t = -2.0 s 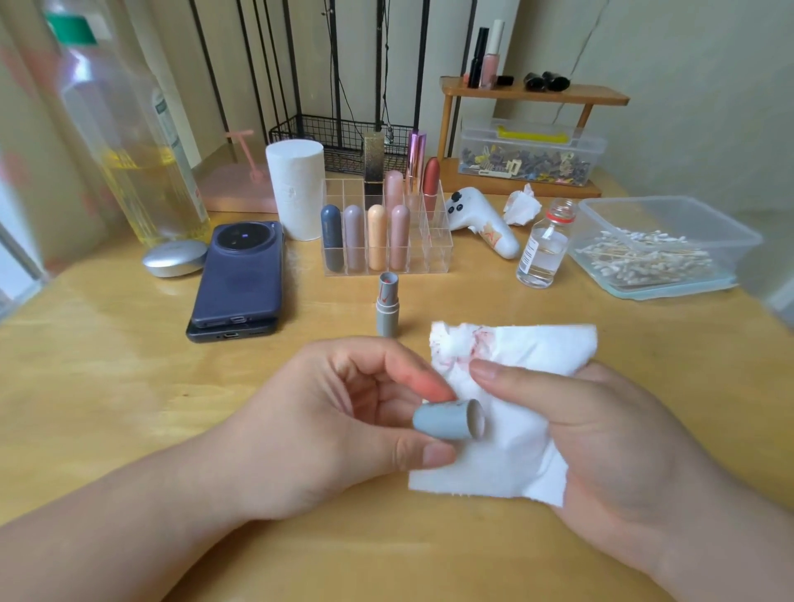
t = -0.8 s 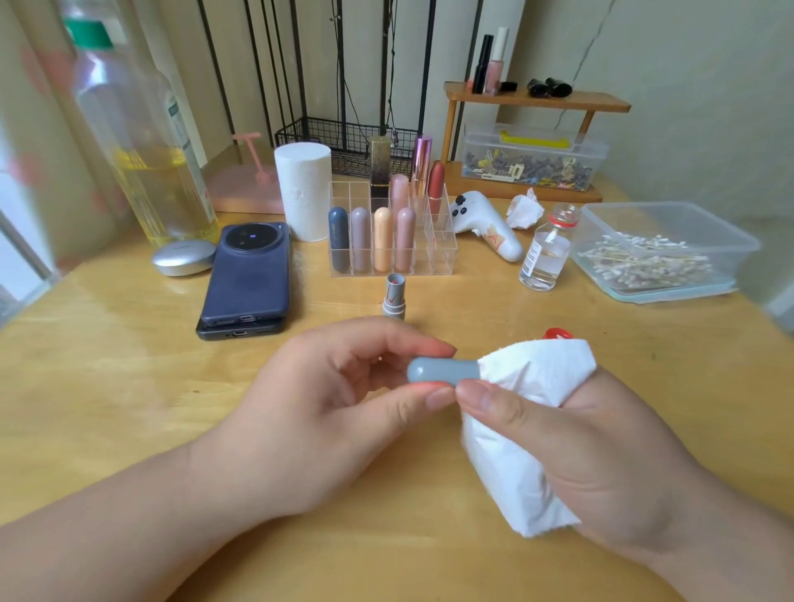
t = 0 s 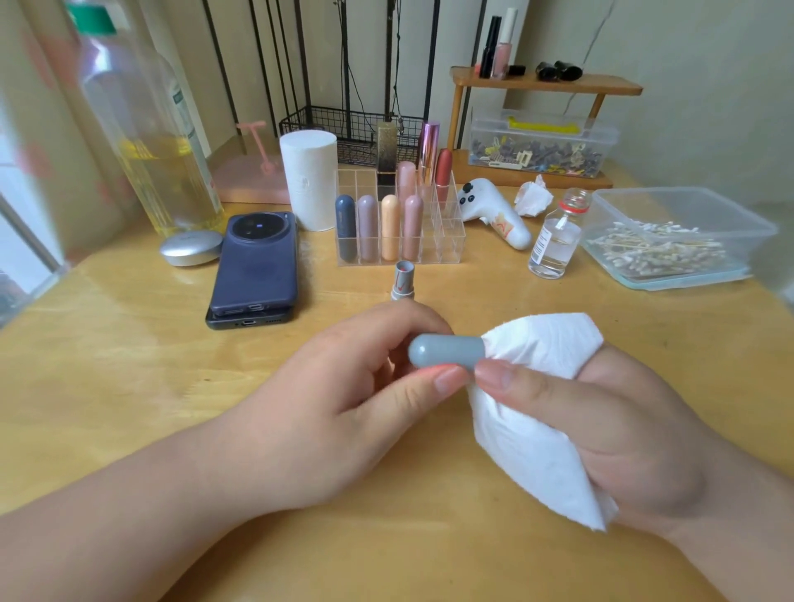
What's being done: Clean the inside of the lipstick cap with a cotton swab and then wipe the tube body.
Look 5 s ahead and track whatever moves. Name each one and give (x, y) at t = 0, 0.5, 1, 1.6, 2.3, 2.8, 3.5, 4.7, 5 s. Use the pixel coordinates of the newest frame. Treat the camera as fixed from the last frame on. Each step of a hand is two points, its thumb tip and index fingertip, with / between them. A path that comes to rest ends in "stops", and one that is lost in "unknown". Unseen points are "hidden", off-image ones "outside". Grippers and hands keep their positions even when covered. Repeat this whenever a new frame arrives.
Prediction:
gray-blue lipstick cap: (447, 351) (450, 373) (437, 366) (401, 385) (405, 394) hidden hidden hidden hidden
gray-blue lipstick tube with red lipstick: (403, 284) (403, 284) (403, 284) (403, 284) (403, 284) (503, 247) (505, 332) (536, 368) (512, 367)
white tissue sheet: (540, 420) (549, 401) (556, 387) (544, 392) (545, 386) (545, 385) (547, 385) (560, 399) (533, 407)
left hand: (459, 372)/(453, 369) (474, 400)/(448, 379) (452, 394)/(457, 369) (408, 402)/(405, 391) (420, 309)/(396, 278) (535, 302)/(524, 345) (512, 371)/(505, 415) (530, 407)/(562, 455) (547, 430)/(497, 432)

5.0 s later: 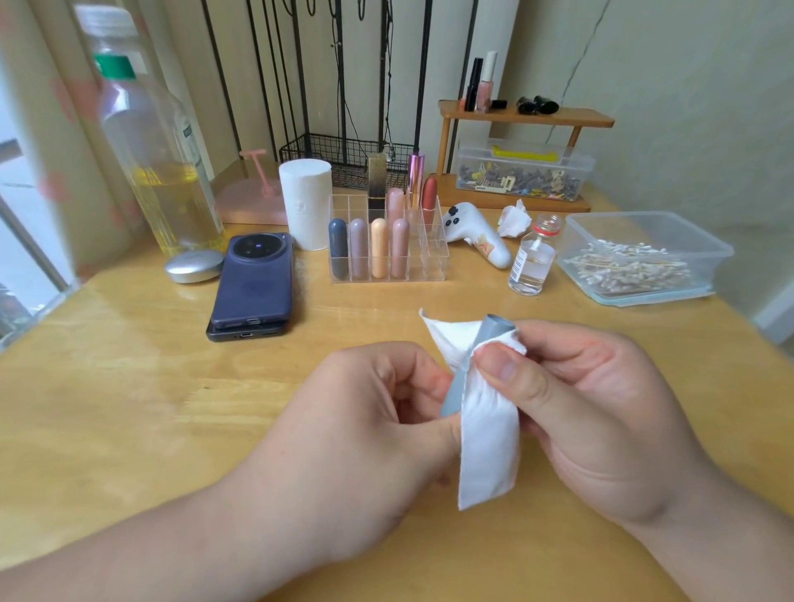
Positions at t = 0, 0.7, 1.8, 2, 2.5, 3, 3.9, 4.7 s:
gray-blue lipstick tube with red lipstick: (469, 370) (489, 390) (490, 389) (485, 377) (485, 374) (480, 351) (486, 380) (483, 377)
white tissue sheet: (486, 403) (502, 438) (516, 428) (501, 424) (498, 422) (493, 408) (507, 436) (511, 419)
left hand: (502, 425)/(460, 428) (491, 438)/(505, 465) (496, 410)/(522, 434) (523, 464)/(500, 433) (516, 463)/(500, 429) (478, 392)/(521, 413) (501, 434)/(508, 438) (513, 430)/(502, 408)
right hand: (492, 349)/(466, 372) (491, 378)/(493, 413) (501, 362)/(481, 386) (495, 365)/(471, 386) (497, 364)/(466, 382) (522, 351)/(485, 389) (517, 390)/(477, 376) (546, 349)/(536, 379)

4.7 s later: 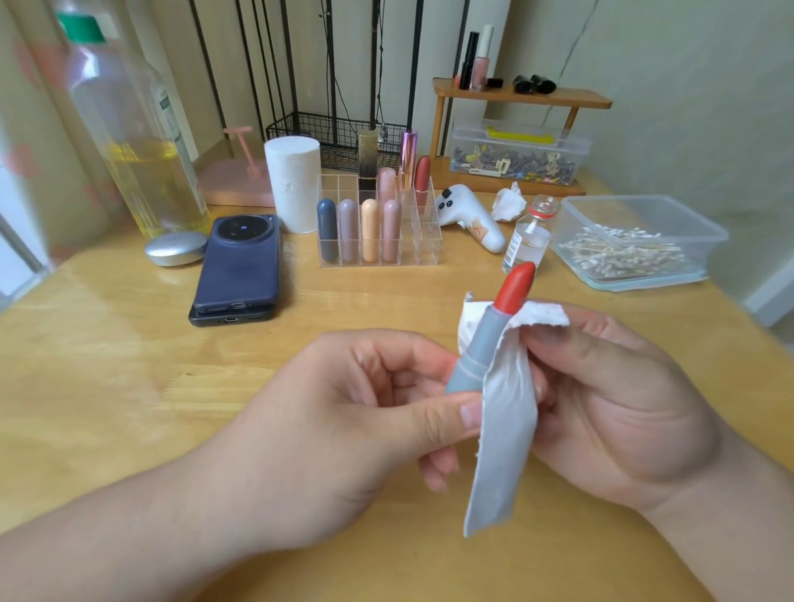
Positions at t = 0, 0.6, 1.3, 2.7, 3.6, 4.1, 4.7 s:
gray-blue lipstick tube with red lipstick: (478, 360) (473, 376) (489, 371) (466, 382) (489, 424) (493, 407) (478, 392)
white tissue sheet: (506, 403) (501, 403) (516, 408) (488, 401) (523, 429) (529, 435) (511, 430)
left hand: (509, 415)/(496, 393) (509, 455)/(451, 402) (510, 456)/(488, 418) (485, 431)/(490, 444) (491, 458)/(496, 509) (508, 441)/(509, 499) (500, 408)/(493, 473)
right hand: (545, 330)/(533, 362) (524, 343)/(517, 344) (534, 355)/(487, 342) (505, 366)/(481, 375) (547, 409)/(489, 369) (524, 378)/(473, 361) (501, 367)/(464, 347)

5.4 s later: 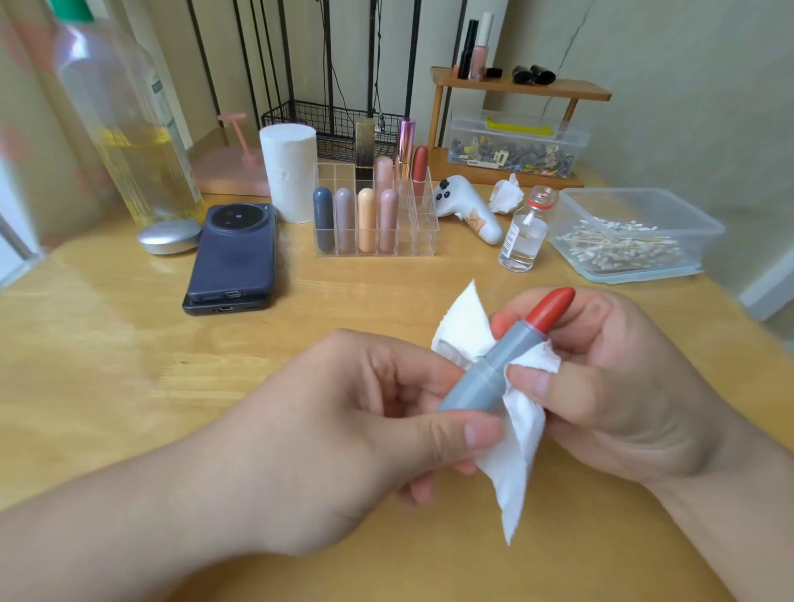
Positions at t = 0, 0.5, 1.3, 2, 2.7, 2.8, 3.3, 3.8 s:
gray-blue lipstick tube with red lipstick: (489, 372) (486, 363) (487, 362) (498, 352) (468, 354) (472, 353) (489, 354) (461, 354)
white tissue sheet: (517, 416) (511, 407) (516, 401) (504, 395) (483, 394) (484, 393) (494, 404) (476, 395)
left hand: (505, 440)/(497, 451) (504, 419)/(486, 431) (520, 439)/(455, 382) (494, 392)/(465, 390) (501, 432)/(452, 373) (497, 413)/(461, 372) (493, 397)/(503, 398) (507, 406)/(459, 365)
right hand: (522, 387)/(508, 350) (516, 371)/(503, 339) (521, 385)/(520, 343) (527, 392)/(547, 339) (483, 360)/(468, 337) (478, 349)/(473, 342) (509, 359)/(493, 339) (469, 381)/(471, 358)

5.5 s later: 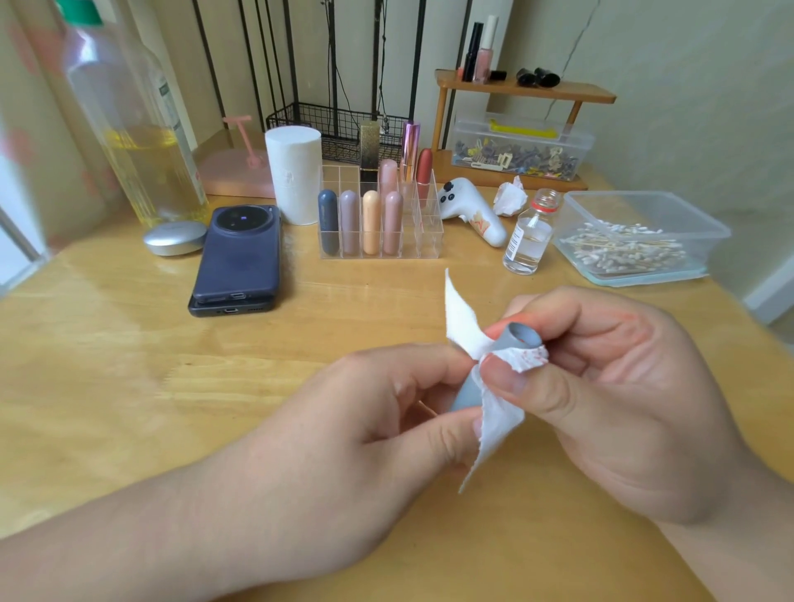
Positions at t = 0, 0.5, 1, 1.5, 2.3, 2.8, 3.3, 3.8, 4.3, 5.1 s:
gray-blue lipstick cap: hidden hidden hidden (381, 375) (372, 321) (373, 286) (379, 312) (457, 389) (459, 397) (463, 408)
gray-blue lipstick tube with red lipstick: (491, 366) (483, 367) (485, 365) (481, 355) (448, 365) (437, 360) stops
white tissue sheet: (493, 397) (489, 403) (486, 404) (488, 391) (474, 388) (541, 278) (563, 283) (464, 464) (460, 466) (454, 470)
left hand: (493, 407)/(506, 398) (512, 413)/(493, 399) (519, 427)/(478, 389) (481, 412)/(471, 336) (392, 346)/(384, 314) (367, 288)/(402, 287) (377, 339)/(398, 291) (448, 439)/(469, 366) unknown
right hand: (468, 377)/(466, 361) (494, 371)/(495, 362) (489, 372)/(500, 361) (487, 387)/(499, 347) (449, 383)/(455, 349) (595, 285)/(564, 252) (665, 356)/(630, 308) (509, 469)/(520, 392) unknown

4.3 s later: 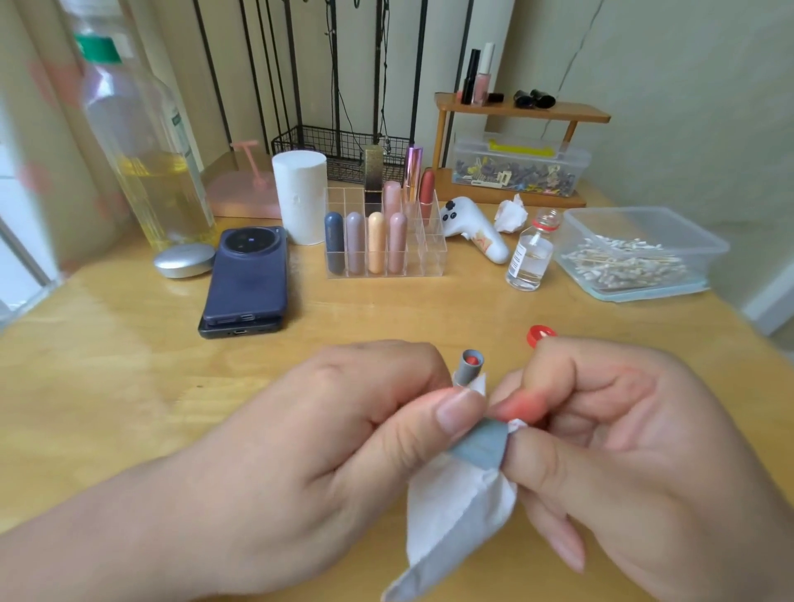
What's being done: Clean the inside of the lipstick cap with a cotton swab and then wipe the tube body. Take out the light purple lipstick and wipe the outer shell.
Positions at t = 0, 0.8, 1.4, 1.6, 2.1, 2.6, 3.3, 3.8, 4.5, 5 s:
gray-blue lipstick cap: (476, 425) (479, 436) (357, 341) (366, 351) (389, 336) (412, 341) (426, 352) (432, 355) (460, 202) (436, 226)
gray-blue lipstick tube with red lipstick: (468, 370) (468, 370) (468, 370) (468, 370) (468, 370) (466, 368) (460, 389) (449, 406) (450, 236) (435, 256)
white tissue sheet: (477, 493) (470, 495) (488, 450) (590, 525) (496, 506) stops

